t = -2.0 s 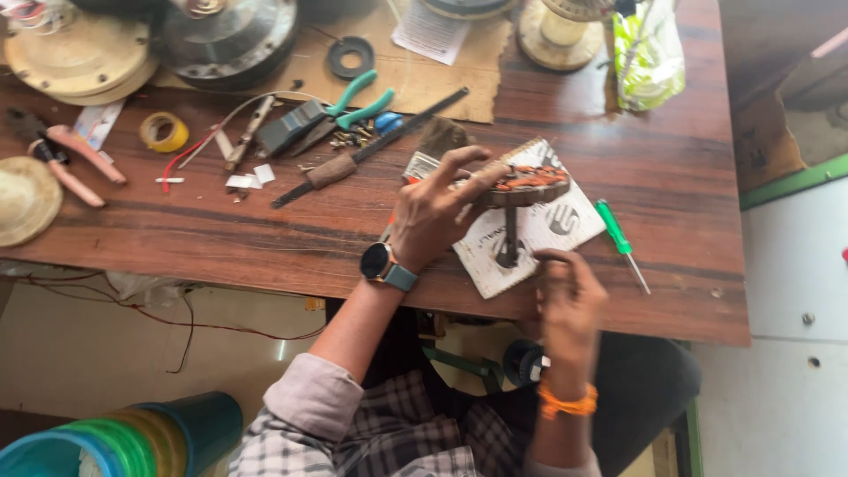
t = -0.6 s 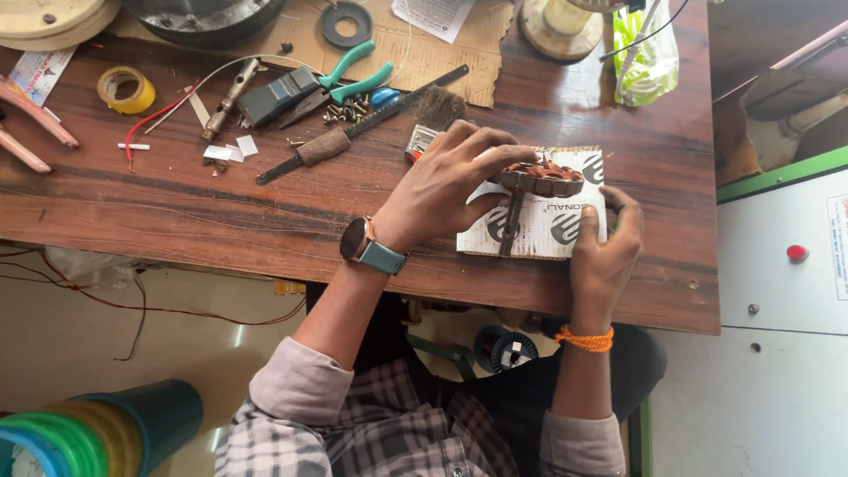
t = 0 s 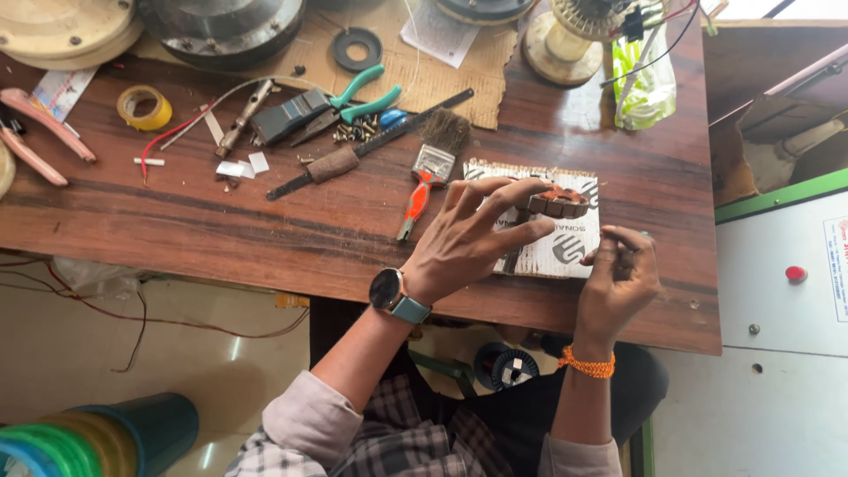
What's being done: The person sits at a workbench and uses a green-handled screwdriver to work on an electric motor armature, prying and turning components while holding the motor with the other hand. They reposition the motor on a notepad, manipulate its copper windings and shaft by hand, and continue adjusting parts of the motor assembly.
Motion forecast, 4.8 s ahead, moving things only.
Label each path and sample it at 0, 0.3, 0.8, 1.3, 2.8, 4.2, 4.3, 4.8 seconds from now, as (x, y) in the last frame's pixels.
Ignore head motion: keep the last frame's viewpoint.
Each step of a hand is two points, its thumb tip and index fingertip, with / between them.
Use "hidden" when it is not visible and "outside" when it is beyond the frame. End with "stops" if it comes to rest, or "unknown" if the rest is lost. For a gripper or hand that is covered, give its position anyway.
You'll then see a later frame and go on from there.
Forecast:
motor armature with copper windings and shaft: (550, 203) (546, 204) (547, 202) (551, 204) (550, 205) (557, 211) (555, 210) (568, 213)
left hand: (509, 231)/(551, 224) (504, 227)/(528, 225) (513, 225)/(514, 212) (490, 229)/(547, 230) (527, 231)/(518, 228) (563, 236)/(562, 223) (561, 236)/(556, 225) (575, 239)/(600, 205)
right hand: (607, 236)/(605, 232) (600, 243)/(597, 238) (553, 239)/(575, 226) (527, 252)/(528, 240) (562, 264)/(572, 257) (590, 218)/(596, 207) (586, 204)/(592, 195) (585, 181)/(587, 179)

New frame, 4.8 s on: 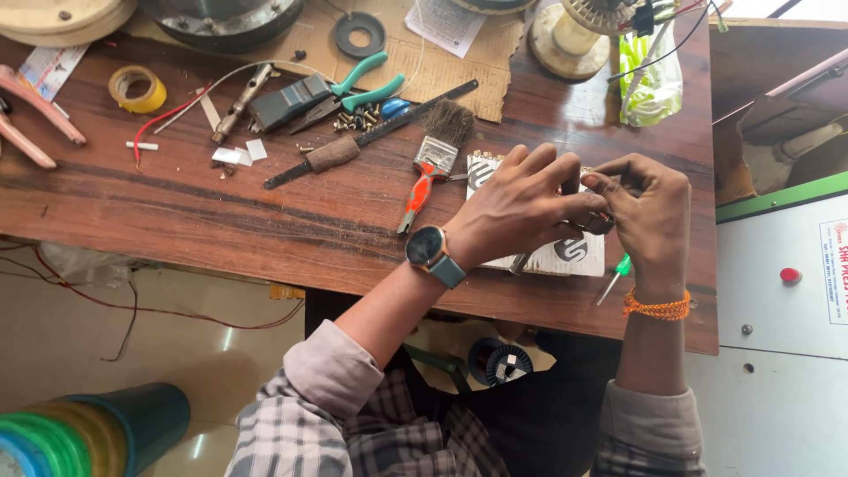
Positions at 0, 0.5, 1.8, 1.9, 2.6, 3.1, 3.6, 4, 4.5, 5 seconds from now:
motor armature with copper windings and shaft: (572, 209) (559, 209) (575, 215) (575, 214) (580, 213) (577, 220) (585, 227) (581, 217) stops
left hand: (579, 236)/(606, 202) (566, 245)/(584, 197) (558, 244)/(547, 236) (556, 235)/(548, 232) (575, 248)/(618, 202) (566, 231)/(599, 205) (575, 254)/(566, 248) (565, 235)/(559, 223) (571, 244)/(613, 194) (577, 241)/(600, 204)
right hand: (590, 177)/(592, 175) (591, 226)/(599, 219) (579, 265)/(584, 255) (589, 251)/(597, 245) (601, 184)/(600, 176) (579, 238)/(589, 239) (570, 273)/(578, 269) (590, 200)/(605, 203) (601, 186)/(604, 183) (602, 234)/(611, 228)

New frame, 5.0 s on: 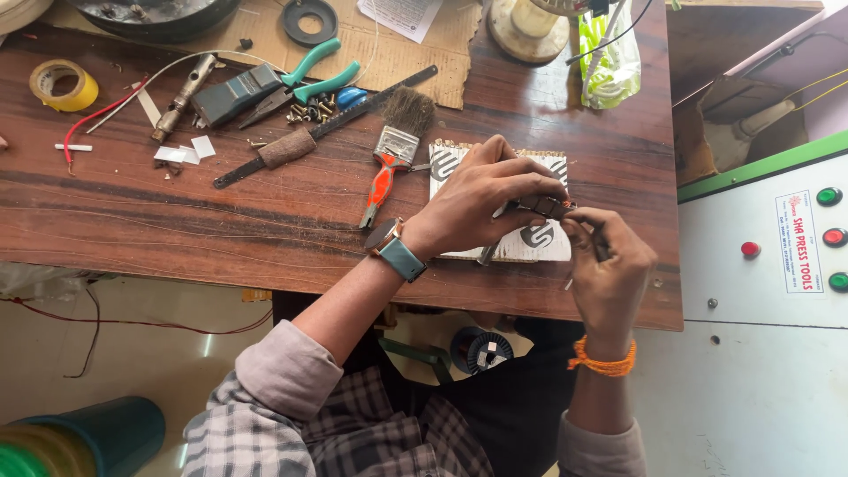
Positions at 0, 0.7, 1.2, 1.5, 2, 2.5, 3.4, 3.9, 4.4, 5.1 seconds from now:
motor armature with copper windings and shaft: (541, 207) (546, 206) (543, 201) (548, 207) (529, 201) (528, 197) (532, 197) (537, 204) (522, 198) (535, 202)
left hand: (542, 227)/(562, 188) (539, 227)/(523, 223) (534, 225)/(524, 210) (545, 225)/(581, 179) (529, 229)/(557, 188) (515, 226)/(551, 237) (530, 230)/(545, 231) (524, 228)/(511, 224) (520, 224)/(508, 221) (539, 230)/(544, 183)
right hand: (566, 218)/(574, 212) (556, 250)/(563, 250) (552, 171)/(567, 172) (568, 167)/(572, 169) (561, 209)/(572, 209) (521, 240)/(525, 231) (530, 265)/(533, 257) (545, 254)/(551, 243) (543, 194)/(560, 191) (561, 176)/(568, 168)

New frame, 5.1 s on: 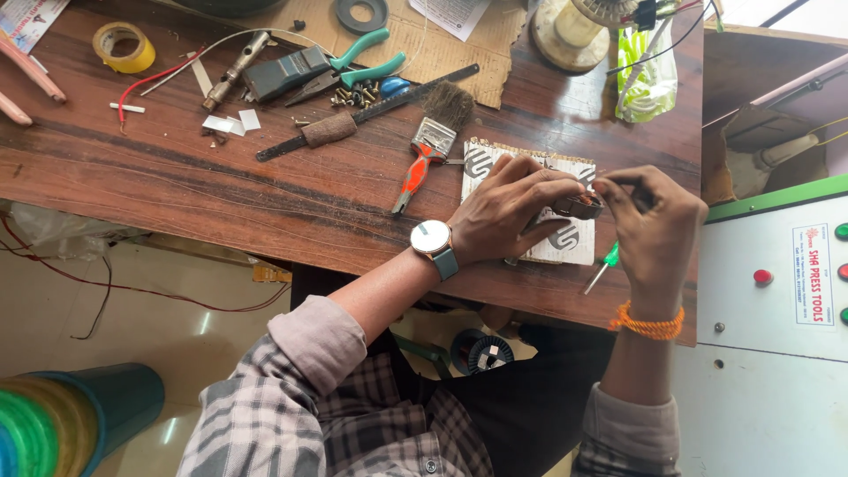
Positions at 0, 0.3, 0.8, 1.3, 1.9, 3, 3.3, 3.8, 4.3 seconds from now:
left hand: (569, 231)/(581, 185) (564, 223)/(576, 190) (558, 249)/(564, 244) (554, 222)/(550, 214) (574, 233)/(584, 195) (559, 240)/(587, 238) (562, 236)/(555, 225) (565, 225)/(551, 215) (561, 220)/(590, 207)
right hand: (596, 180)/(603, 174) (592, 217)/(599, 208) (553, 258)/(561, 255) (579, 204)/(593, 202) (601, 193)/(608, 188) (568, 241)/(574, 245) (562, 250)/(571, 249) (586, 205)/(598, 205) (588, 178)/(596, 173)

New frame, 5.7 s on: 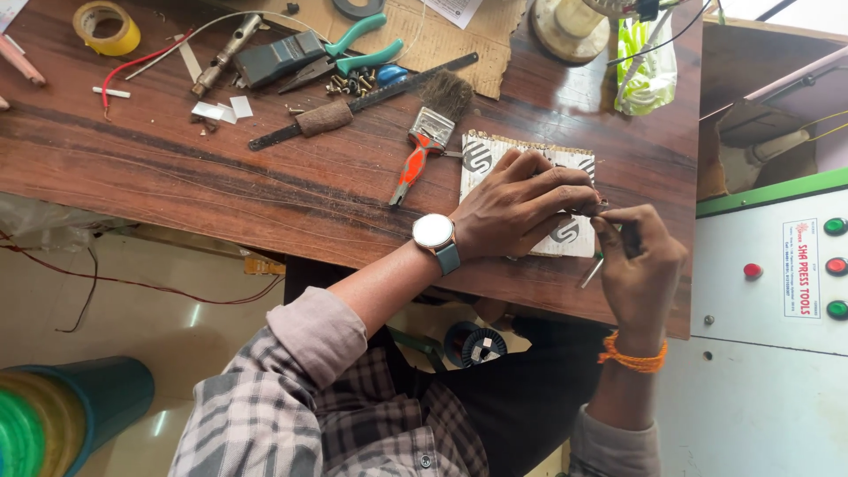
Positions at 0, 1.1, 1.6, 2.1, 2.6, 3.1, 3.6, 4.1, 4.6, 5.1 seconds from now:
left hand: (572, 223)/(591, 195) (560, 219)/(559, 210) (567, 220)/(586, 196) (573, 221)/(595, 177) (570, 217)/(594, 193) (558, 233)/(572, 230) (564, 218)/(552, 206) (571, 229)/(572, 205) (573, 219)/(591, 190) (574, 220)/(597, 184)
right hand: (594, 216)/(608, 216) (588, 204)/(599, 205) (589, 171)/(596, 165) (601, 183)/(603, 175) (582, 217)/(594, 221) (558, 249)/(561, 249) (582, 201)/(596, 200) (593, 164)/(598, 163) (599, 215)/(609, 213) (589, 235)/(585, 227)

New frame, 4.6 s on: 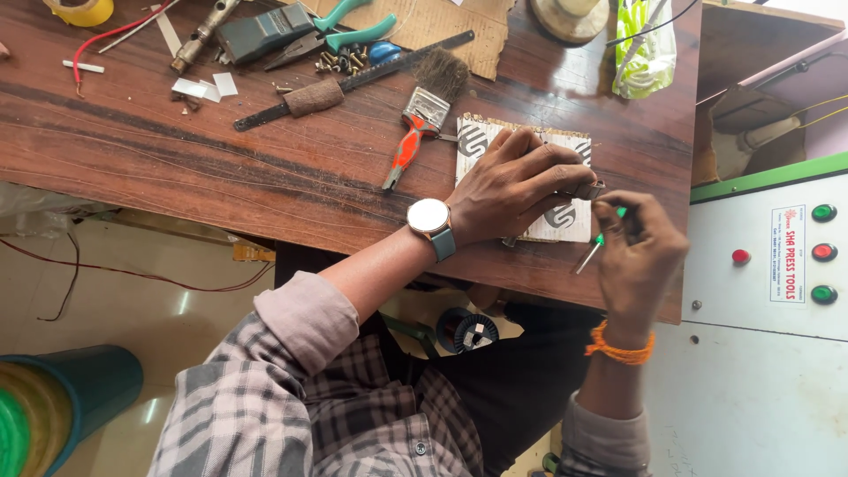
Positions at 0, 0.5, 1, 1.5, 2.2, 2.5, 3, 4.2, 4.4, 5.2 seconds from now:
left hand: (570, 204)/(590, 174) (571, 205)/(596, 168) (557, 223)/(569, 222) (562, 204)/(562, 189) (564, 202)/(588, 176) (559, 203)/(595, 162) (558, 232)/(594, 227) (573, 209)/(588, 177) (574, 206)/(594, 168) (564, 221)/(556, 209)
right hand: (596, 200)/(606, 198) (585, 221)/(582, 212) (555, 230)/(555, 220) (599, 198)/(609, 198) (603, 148)/(611, 145) (618, 198)/(629, 202) (555, 230)/(559, 224) (597, 152)/(603, 150) (609, 178)/(621, 181) (567, 239)/(572, 234)

